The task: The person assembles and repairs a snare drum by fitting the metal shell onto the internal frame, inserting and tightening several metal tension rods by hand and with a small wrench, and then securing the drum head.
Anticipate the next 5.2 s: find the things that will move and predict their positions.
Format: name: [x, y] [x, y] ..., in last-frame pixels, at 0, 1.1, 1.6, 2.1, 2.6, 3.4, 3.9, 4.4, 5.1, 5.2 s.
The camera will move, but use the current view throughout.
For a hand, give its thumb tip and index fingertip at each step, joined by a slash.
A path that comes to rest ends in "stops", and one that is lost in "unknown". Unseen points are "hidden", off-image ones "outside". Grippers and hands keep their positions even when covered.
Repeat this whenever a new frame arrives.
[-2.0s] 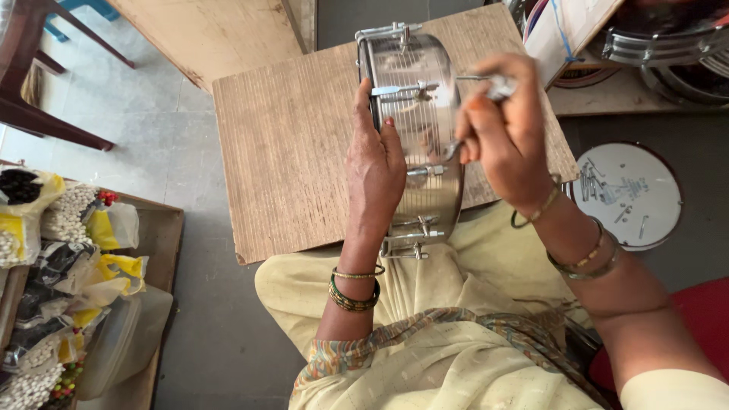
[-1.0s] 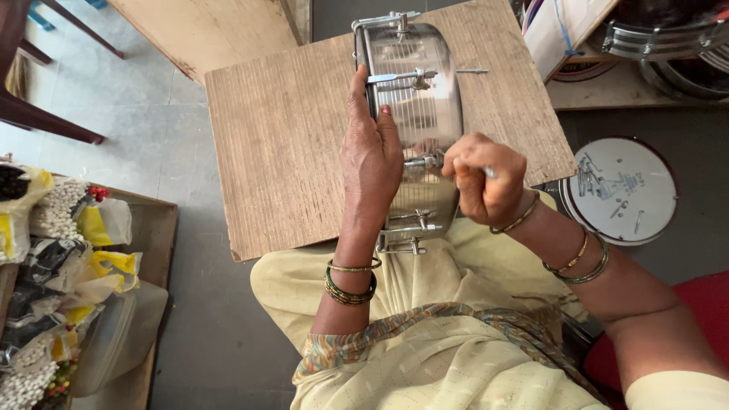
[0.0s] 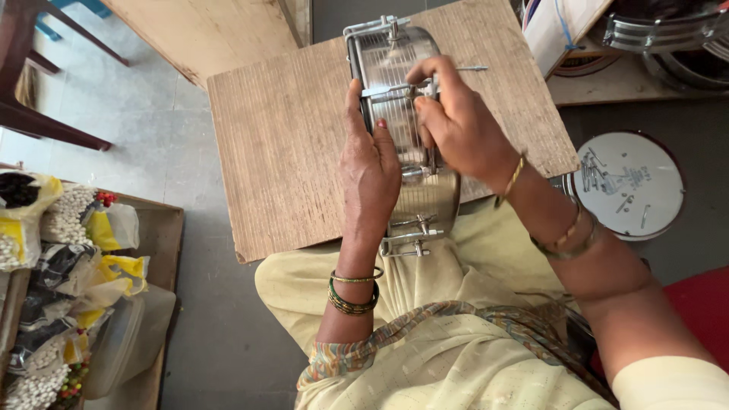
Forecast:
steel drum with tension rods: [408, 134] [407, 138] [408, 136] [408, 132] [402, 154] [397, 159] [388, 157] [389, 160] stops
small open-ended steel wrench: [433, 123] [464, 144] [430, 119] [446, 151] [429, 155] [467, 130] [431, 121] [429, 140] [416, 142] [430, 113]
left hand: [378, 121]/[349, 78] [374, 118]/[345, 79] [379, 120]/[346, 79] [375, 117]/[344, 77] [377, 137]/[343, 102] [365, 157]/[351, 141] [363, 170]/[336, 144] [361, 170]/[335, 145] [371, 169]/[343, 143] [374, 168]/[346, 142]
right hand: [418, 97]/[410, 80] [462, 134]/[467, 117] [415, 104]/[406, 85] [439, 144]/[446, 127] [414, 144]/[408, 123] [462, 124]/[481, 109] [423, 108]/[433, 91] [425, 129]/[426, 122] [416, 146]/[420, 145] [423, 94]/[426, 72]

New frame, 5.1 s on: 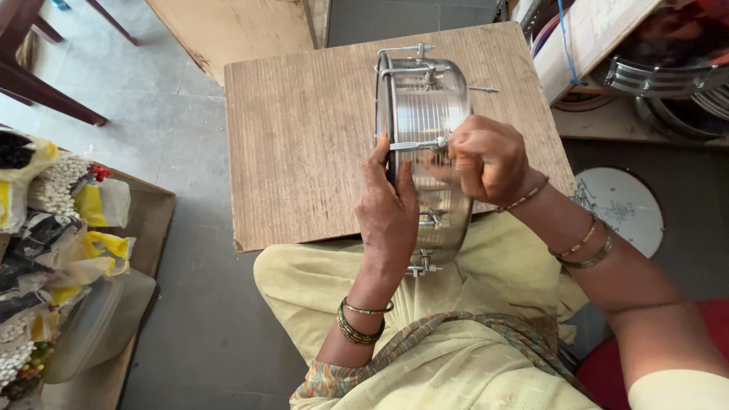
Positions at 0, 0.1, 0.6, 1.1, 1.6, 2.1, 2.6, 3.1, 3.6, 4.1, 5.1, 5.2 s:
small open-ended steel wrench: [458, 141] [471, 116] [482, 138] [491, 99] [478, 81] [465, 98] [475, 123] [491, 115] [479, 83] [464, 87] [486, 106] [472, 97]
right hand: [456, 145]/[463, 143] [466, 97]/[473, 77] [480, 125]/[490, 112] [489, 80]/[498, 43] [474, 53]/[476, 23] [460, 71]/[463, 29] [472, 108]/[482, 74] [487, 94]/[498, 61] [478, 49]/[472, 29] [465, 48]/[459, 32] [481, 79]/[491, 47] [469, 67]/[470, 37]

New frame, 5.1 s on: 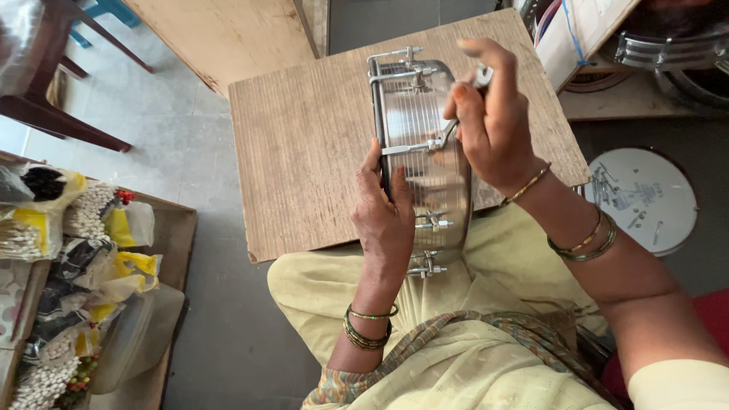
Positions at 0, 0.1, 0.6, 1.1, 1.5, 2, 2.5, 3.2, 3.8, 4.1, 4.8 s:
steel drum with tension rods: [423, 159] [422, 161] [421, 162] [422, 161] [421, 161] [425, 164] [427, 166] [419, 169] [419, 170] [414, 163] [408, 165]
small open-ended steel wrench: [462, 108] [451, 99] [492, 87] [457, 109] [481, 112] [441, 102] [464, 130] [448, 100] [454, 166] [446, 157] [453, 150]
left hand: [398, 171]/[373, 144] [400, 172]/[375, 143] [397, 173]/[372, 144] [398, 174]/[372, 145] [397, 172]/[372, 143] [402, 174]/[377, 145] [404, 176]/[378, 147] [408, 169]/[374, 140] [399, 180]/[370, 150] [389, 175]/[362, 147] [380, 171]/[353, 144]
right hand: [455, 83]/[461, 51] [444, 71]/[443, 41] [495, 63]/[495, 39] [455, 85]/[454, 59] [489, 98]/[490, 78] [431, 74]/[420, 58] [460, 110]/[468, 81] [436, 60]/[431, 52] [453, 174]/[453, 167] [448, 160]/[444, 162] [448, 150]/[439, 144]

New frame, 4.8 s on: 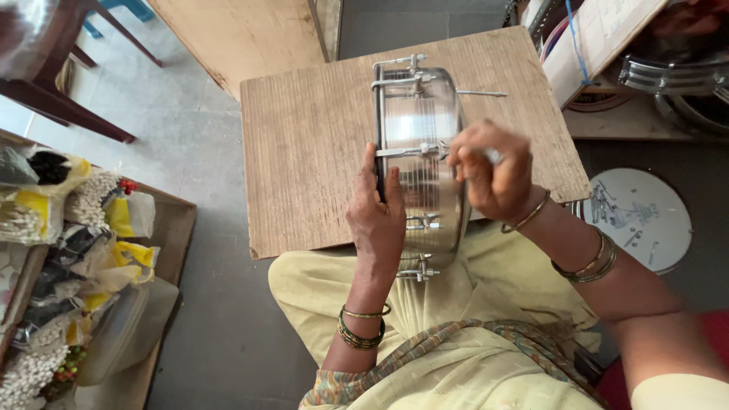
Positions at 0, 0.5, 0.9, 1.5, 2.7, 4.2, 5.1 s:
steel drum with tension rods: [421, 166] [427, 166] [428, 167] [438, 172] [442, 166] [427, 171] [429, 169]
small open-ended steel wrench: [468, 153] [455, 101] [464, 157] [469, 105] [487, 144] [476, 120] [491, 158]
left hand: [393, 170]/[368, 142] [402, 173]/[378, 144] [404, 174]/[379, 146] [418, 175]/[393, 144] [425, 172]/[400, 141] [417, 175]/[388, 142] [405, 175]/[378, 146]
right hand: [463, 153]/[455, 147] [448, 73]/[441, 59] [461, 153]/[465, 148] [462, 73]/[453, 56] [488, 138]/[493, 119] [474, 98]/[478, 76] [483, 155]/[499, 138]

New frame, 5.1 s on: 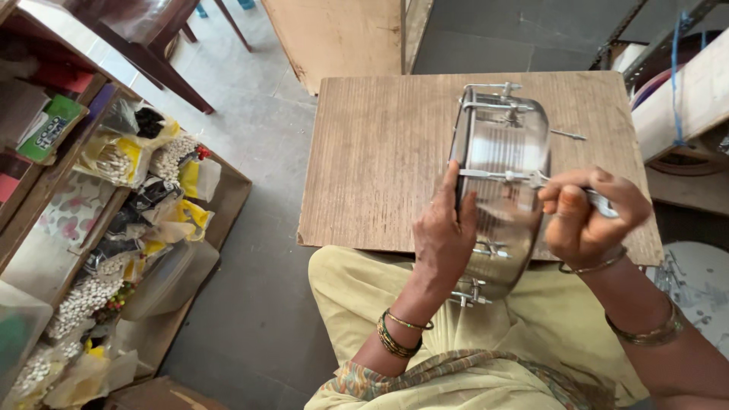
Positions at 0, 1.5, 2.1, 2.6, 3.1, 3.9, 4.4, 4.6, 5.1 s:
steel drum with tension rods: [499, 191] [516, 194] [521, 191] [532, 191] [542, 206] [488, 218] [483, 240] [483, 238] [508, 211]
small open-ended steel wrench: [574, 194] [610, 198] [598, 139] [679, 177] [599, 225] hidden hidden hidden hidden
left hand: [473, 193]/[451, 159] [511, 201]/[493, 164] [509, 198]/[493, 159] [510, 197]/[496, 156] [568, 118]/[512, 81] [469, 177]/[448, 147] [445, 224]/[424, 188] [442, 222]/[422, 185] [465, 239]/[446, 194]
right hand: [564, 189]/[588, 175] [604, 188]/[629, 179] [588, 118]/[597, 92] [693, 159]/[725, 146] [601, 203]/[606, 184] [529, 235]/[521, 236] [492, 200]/[482, 199] [493, 201]/[486, 199] [509, 178]/[508, 175]

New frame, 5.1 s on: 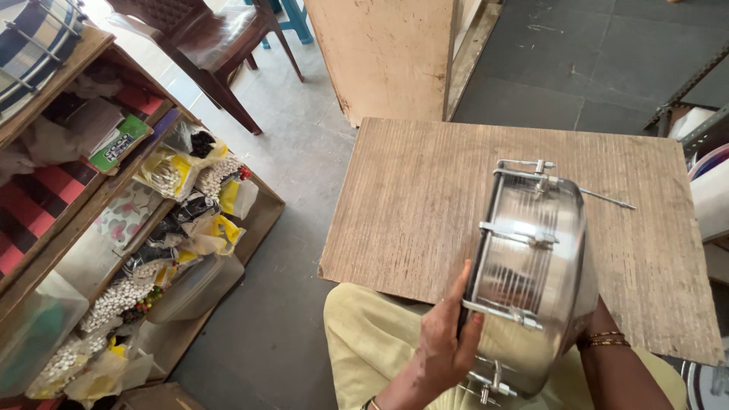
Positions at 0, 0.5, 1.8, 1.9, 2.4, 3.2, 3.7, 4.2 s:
steel drum with tension rods: [531, 278] [521, 254] [518, 256] stops
small open-ended steel wrench: hidden hidden [582, 253] [583, 253] [614, 258] [568, 201] [559, 202] [529, 254]
left hand: [475, 308]/[461, 259] [484, 261]/[460, 219] [494, 256]/[465, 243] [494, 256]/[467, 244] [490, 255]/[470, 226] [483, 253]/[475, 221] stops
right hand: [540, 239]/[539, 235] [623, 232]/[640, 226] [591, 245]/[604, 234] [594, 245]/[607, 231] [623, 254]/[642, 234] [586, 161]/[582, 146] [562, 175]/[562, 158] [528, 258]/[528, 255]

